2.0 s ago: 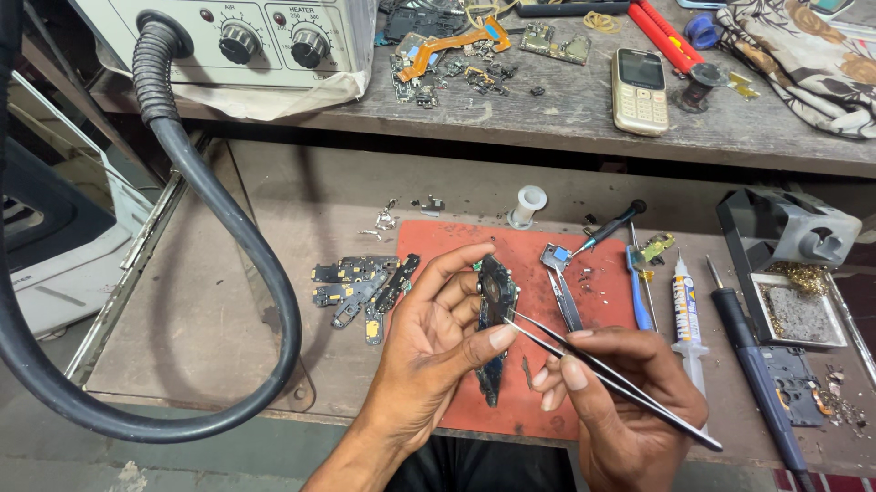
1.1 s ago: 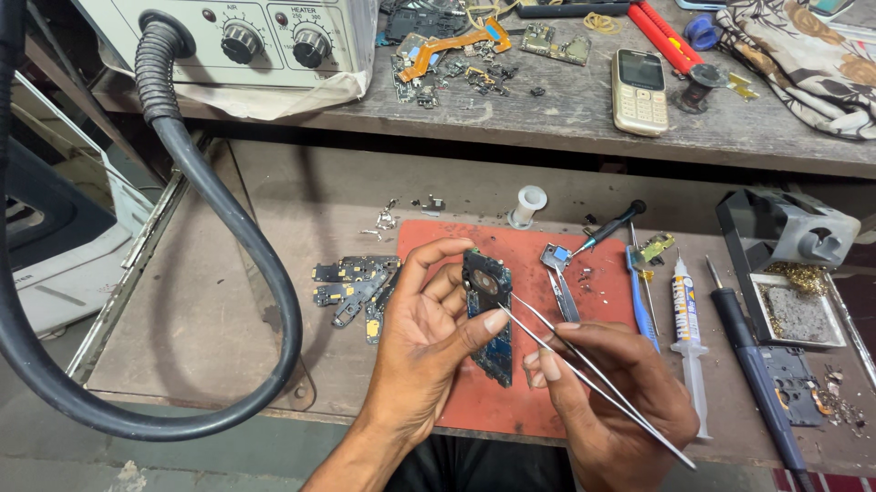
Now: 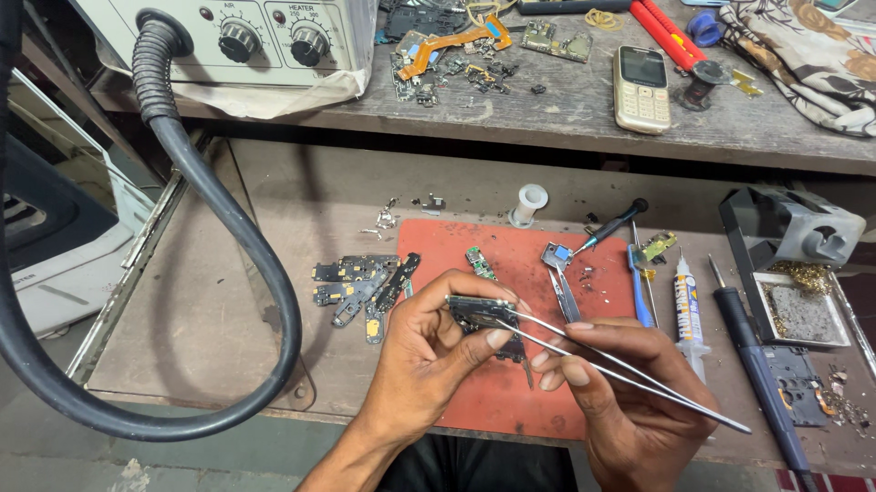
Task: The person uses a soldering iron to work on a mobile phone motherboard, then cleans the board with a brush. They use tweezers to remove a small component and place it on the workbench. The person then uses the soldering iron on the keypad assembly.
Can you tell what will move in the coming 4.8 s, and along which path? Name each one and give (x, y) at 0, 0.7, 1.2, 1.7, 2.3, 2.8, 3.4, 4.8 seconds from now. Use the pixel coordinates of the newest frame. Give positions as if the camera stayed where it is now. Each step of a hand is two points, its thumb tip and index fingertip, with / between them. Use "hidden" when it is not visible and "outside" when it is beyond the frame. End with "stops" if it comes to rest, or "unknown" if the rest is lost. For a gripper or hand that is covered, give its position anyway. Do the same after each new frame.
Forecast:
blue phone motherboard: (494, 331) (495, 339) (488, 350) (492, 343) (491, 328) (498, 332) (503, 336) (502, 340)
metal tweezers: (624, 369) (607, 353) (600, 349) (600, 348) (616, 330) (619, 343) (590, 340) (579, 341)
black plastic speaker housing: (480, 312) (483, 322) (484, 329) (483, 314) (483, 291) (487, 298) (493, 299) (496, 296)
left hand: (504, 334)/(506, 305) (491, 347)/(511, 324) (469, 315)/(506, 327) (459, 293)/(499, 298) (441, 266)/(501, 255) (486, 341)/(492, 257) (491, 334)/(481, 248) (503, 324)/(501, 265)
right hand: (572, 356)/(583, 331) (589, 354)/(580, 335) (584, 353)/(568, 344) (576, 353)/(567, 324) (582, 319)/(574, 300) (576, 309)/(557, 284) (545, 323)/(547, 287) (521, 339)/(549, 288)

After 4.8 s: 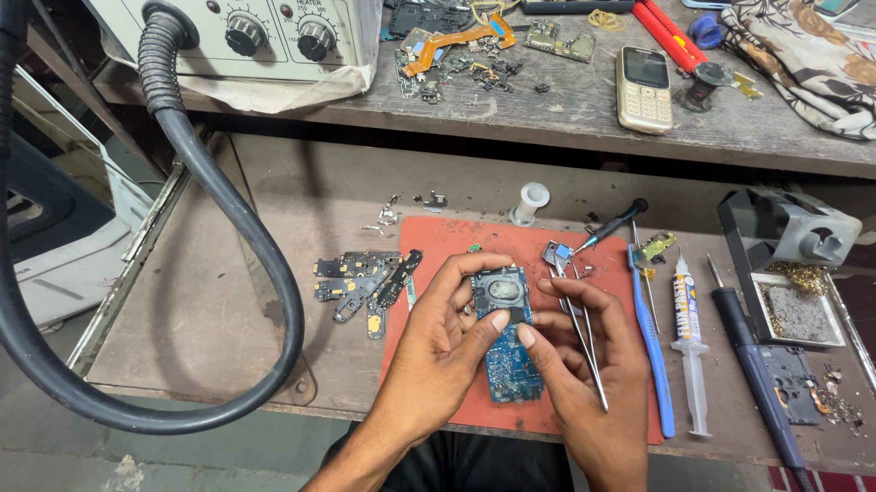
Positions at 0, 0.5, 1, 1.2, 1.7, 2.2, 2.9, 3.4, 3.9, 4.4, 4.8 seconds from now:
blue phone motherboard: (506, 336) (512, 343) (540, 330) (544, 330) (551, 334) (555, 334) (560, 336) (557, 332) (554, 333) (551, 332) (538, 338)
metal tweezers: (583, 339) (587, 342) (619, 347) (624, 347) (627, 344) (631, 347) (625, 338) (628, 343) (628, 344) (630, 347) (614, 353)
black plastic speaker housing: (501, 292) (501, 293) (482, 280) (481, 287) (479, 290) (484, 293) (489, 295) (486, 293) (490, 293) (484, 290) (503, 291)
small oval phone speaker: (505, 290) (504, 290) (533, 280) (538, 280) (543, 281) (546, 282) (550, 283) (547, 281) (545, 283) (546, 283) (531, 285)
left hand: (508, 321)/(507, 262) (517, 324)/(508, 268) (492, 312)/(483, 255) (482, 314)/(477, 257) (476, 313)/(479, 259) (475, 309)/(481, 260) (466, 305)/(481, 252) (490, 330)/(486, 256) (488, 324)/(481, 260) (489, 323)/(477, 261) (510, 320)/(507, 253)
right hand: (526, 336)/(554, 285) (534, 338)/(554, 293) (565, 331)/(588, 294) (568, 330)/(594, 294) (579, 330)/(596, 294) (581, 330)/(599, 295) (586, 328)/(597, 294) (583, 327)/(597, 294) (581, 329)/(596, 295) (575, 335)/(600, 297) (561, 340)/(583, 301)

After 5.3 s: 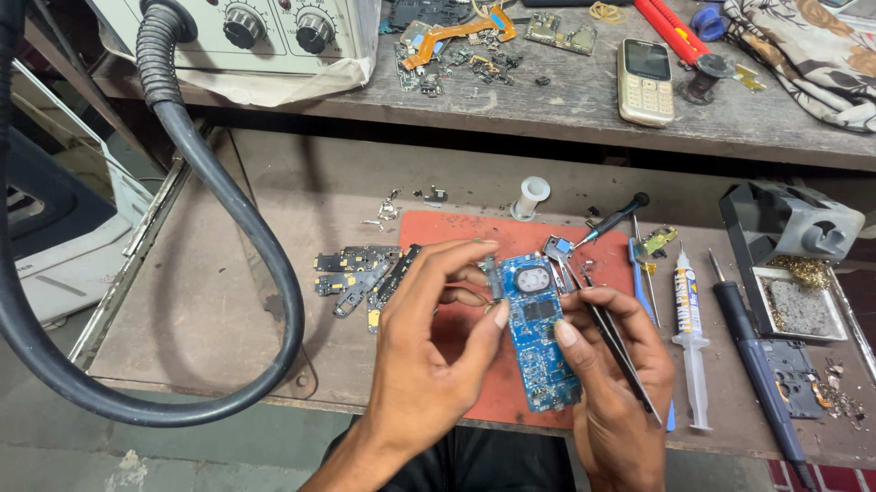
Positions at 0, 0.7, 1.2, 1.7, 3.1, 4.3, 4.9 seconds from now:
blue phone motherboard: (539, 332) (542, 331) (535, 327) (525, 328) (515, 331) (514, 314) (513, 323)
metal tweezers: (613, 346) (621, 349) (611, 348) (598, 345) (592, 349) (535, 384) (562, 366)
black plastic speaker housing: (491, 280) (470, 302) (467, 307) (467, 309) (447, 305) (454, 313) (454, 315)
small oval phone speaker: (532, 280) (537, 285) (531, 287) (525, 288) (508, 289) (502, 280) (506, 276)
left hand: (498, 312)/(490, 248) (512, 334)/(489, 247) (512, 329)/(503, 262) (501, 328)/(496, 263) (493, 332)/(481, 272) (488, 327)/(479, 265) (489, 325)/(481, 263)
right hand: (563, 331)/(584, 296) (567, 334)/(591, 297) (560, 330)/(585, 298) (548, 332)/(570, 300) (554, 332)/(567, 306) (509, 350)/(530, 330) (535, 344)/(553, 323)

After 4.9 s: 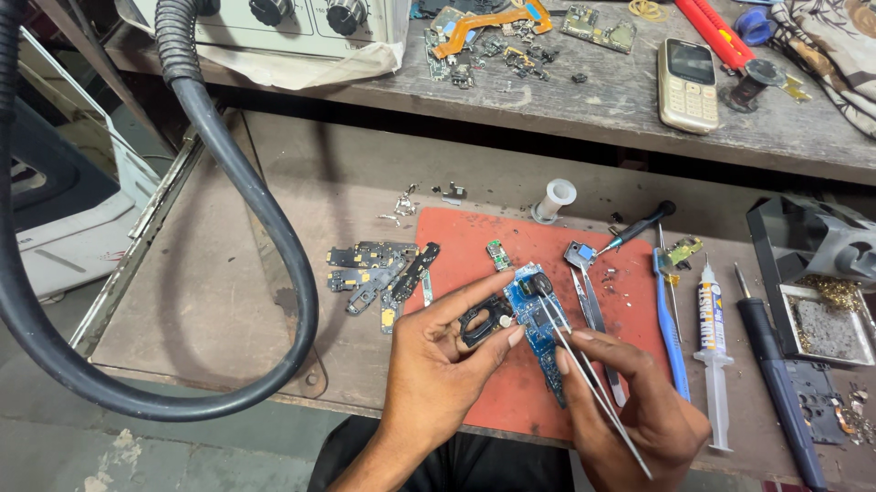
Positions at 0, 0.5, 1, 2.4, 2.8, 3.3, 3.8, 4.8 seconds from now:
blue phone motherboard: (543, 333) (547, 335) (546, 336) (542, 324) (545, 317) (546, 314) (549, 313) (545, 322)
metal tweezers: (593, 381) (647, 360) (664, 358) (696, 348) (721, 366) (733, 369) (717, 361) (705, 358)
black plastic speaker housing: (482, 321) (481, 320) (472, 316) (472, 304) (477, 292) (483, 281) (488, 279) (484, 288)
small oval phone speaker: (537, 284) (562, 278) (573, 281) (573, 278) (587, 280) (588, 280) (587, 277) (585, 284)
left hand: (518, 334)/(513, 269) (515, 334)/(509, 272) (509, 331)/(505, 271) (512, 322)/(509, 266) (525, 305)/(518, 256) (529, 287)/(524, 249) (533, 289)/(525, 250) (531, 298)/(525, 256)
right hand: (564, 356)/(585, 336) (628, 338)/(629, 326) (651, 338)/(640, 326) (667, 330)/(661, 312) (693, 338)/(680, 317) (695, 332)/(688, 305) (665, 326)/(663, 301) (792, 389)/(786, 373)

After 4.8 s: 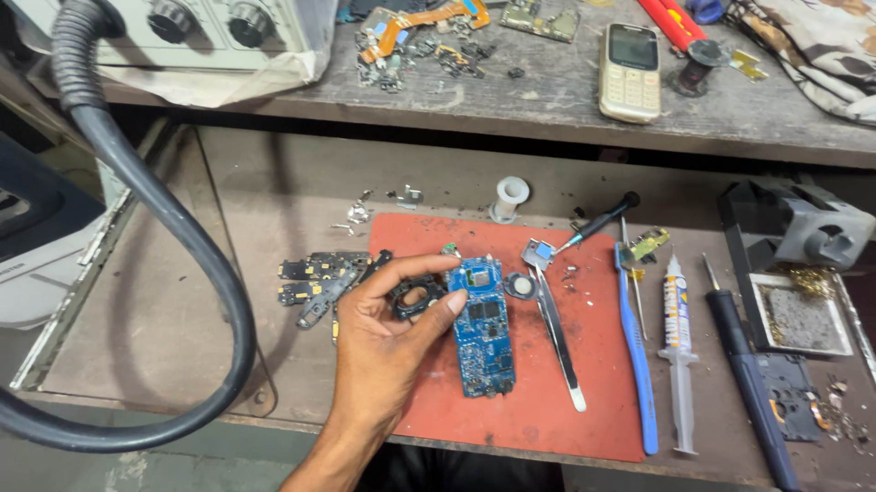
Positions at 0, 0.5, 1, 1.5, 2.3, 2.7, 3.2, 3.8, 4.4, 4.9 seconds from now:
metal tweezers: (647, 355) (640, 354) (591, 334) (597, 343) (592, 350) (593, 352) (599, 350) (606, 349) (592, 346) (584, 343)
left hand: (466, 304)/(457, 261) (465, 302)/(457, 255) (461, 301)/(449, 252) (462, 303)/(449, 255) (451, 295)/(436, 249) (454, 297)/(438, 249) (451, 297)/(441, 251) (451, 298)/(450, 263) (459, 308)/(445, 256) (463, 313)/(453, 266)
right hand: (755, 379)/(750, 362) (598, 315)/(588, 292) (560, 307)/(568, 282) (579, 316)/(579, 303) (570, 324)/(569, 299) (571, 326)/(576, 299) (580, 326)/(587, 299) (590, 321)/(591, 302) (562, 344)/(575, 315) (558, 342)/(567, 310)

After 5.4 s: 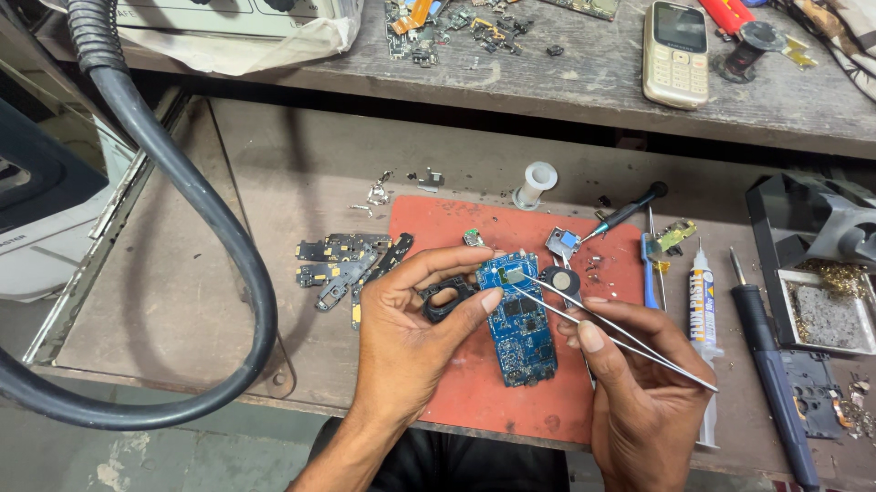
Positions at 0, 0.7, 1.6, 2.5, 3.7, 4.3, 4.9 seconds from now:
metal tweezers: (613, 332) (616, 335) (613, 337) (618, 337) (622, 332) (630, 335) (665, 345)
small oval phone speaker: (560, 282) (564, 286) (568, 292) (569, 292) (572, 298) (568, 299) (571, 305)
right hand: (586, 332)/(596, 303) (590, 328)/(596, 309) (585, 332)/(592, 310) (589, 329)/(601, 307) (592, 328)/(606, 304) (603, 326)/(617, 306) (652, 337)/(650, 322)

